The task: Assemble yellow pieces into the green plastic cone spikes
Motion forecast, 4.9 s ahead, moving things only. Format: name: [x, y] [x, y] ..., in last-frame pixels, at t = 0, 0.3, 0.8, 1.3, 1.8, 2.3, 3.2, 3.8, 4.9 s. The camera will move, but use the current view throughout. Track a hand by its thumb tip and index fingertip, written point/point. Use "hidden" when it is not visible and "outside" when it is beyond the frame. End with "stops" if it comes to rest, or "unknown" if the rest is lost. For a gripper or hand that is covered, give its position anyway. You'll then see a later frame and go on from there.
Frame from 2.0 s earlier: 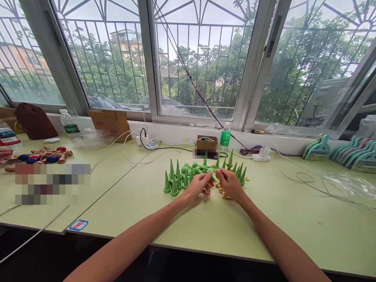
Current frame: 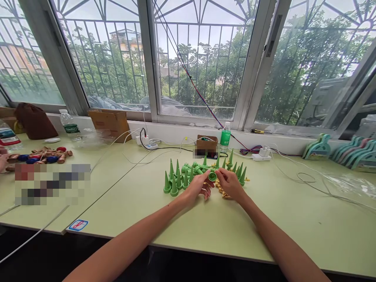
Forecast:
left hand: [211, 170]/[213, 183] [213, 172]/[212, 180] [216, 179]/[214, 177] [214, 175]/[212, 172] [211, 170]/[212, 183] [216, 176]/[211, 181] [212, 172]/[208, 175] [210, 169]/[214, 183] [215, 180]/[214, 171]

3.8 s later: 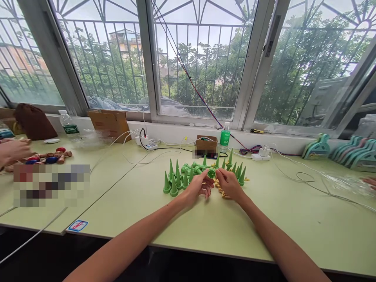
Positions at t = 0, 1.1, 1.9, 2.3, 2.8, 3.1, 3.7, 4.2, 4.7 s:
left hand: [209, 169]/[213, 183] [215, 180]/[214, 171] [208, 168]/[209, 186] [208, 169]/[212, 188] [211, 171]/[213, 189] [213, 173]/[215, 188] [218, 181]/[212, 181] [217, 178]/[212, 176] [208, 169]/[212, 186]

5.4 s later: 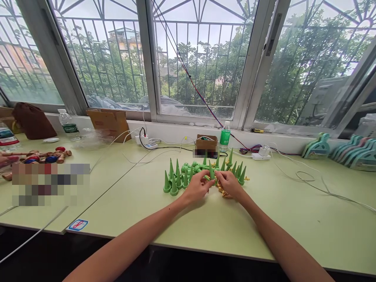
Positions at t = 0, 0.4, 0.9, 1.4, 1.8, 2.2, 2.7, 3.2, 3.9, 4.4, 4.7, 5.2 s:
green plastic cone spike: [211, 172] [211, 174] [212, 176] [213, 182] [213, 182] [213, 182] [212, 186] [212, 188] [210, 191] stops
left hand: [216, 180]/[214, 180] [213, 178]/[215, 175] [213, 170]/[210, 181] [214, 173]/[211, 181] [215, 175]/[211, 179] [215, 175]/[212, 181] [217, 176]/[216, 179] [217, 179]/[213, 182] [212, 188]/[214, 182] [210, 188]/[212, 184] [210, 186]/[211, 182] [209, 180]/[210, 179]
right hand: [215, 171]/[222, 183] [215, 169]/[221, 180] [215, 170]/[221, 180] [215, 170]/[220, 182] [215, 170]/[220, 181] [215, 170]/[220, 182] [211, 174]/[218, 185] [209, 177]/[217, 187] [217, 173]/[221, 180] [216, 181]/[216, 182] stops

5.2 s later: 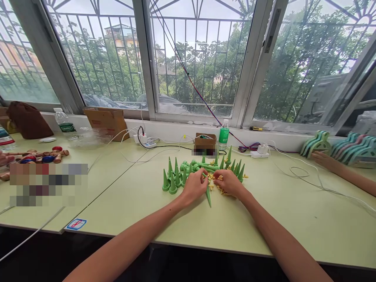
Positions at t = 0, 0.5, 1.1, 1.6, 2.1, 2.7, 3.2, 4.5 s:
green plastic cone spike: [208, 192] [208, 193] [208, 191] [208, 190] [207, 189] [206, 184] stops
left hand: [207, 178]/[208, 178] [206, 177]/[208, 178] [213, 185]/[210, 180] [211, 188]/[211, 180] [213, 187]/[212, 178] [211, 179]/[210, 174] stops
right hand: [215, 180]/[214, 180] [216, 181]/[213, 181] [215, 175]/[212, 177] [215, 171]/[210, 174] [214, 170]/[213, 174] [214, 169]/[215, 173] [213, 171]/[215, 175] [211, 176]/[210, 178]

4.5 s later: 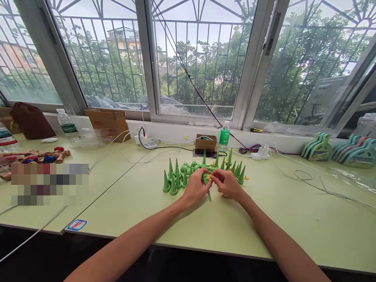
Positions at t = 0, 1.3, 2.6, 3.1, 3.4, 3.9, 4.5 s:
right hand: [211, 177]/[211, 180] [211, 178]/[211, 182] [211, 176]/[218, 186] [211, 178]/[212, 182] [211, 176]/[217, 185] [211, 178]/[211, 180] [211, 175]/[216, 185]

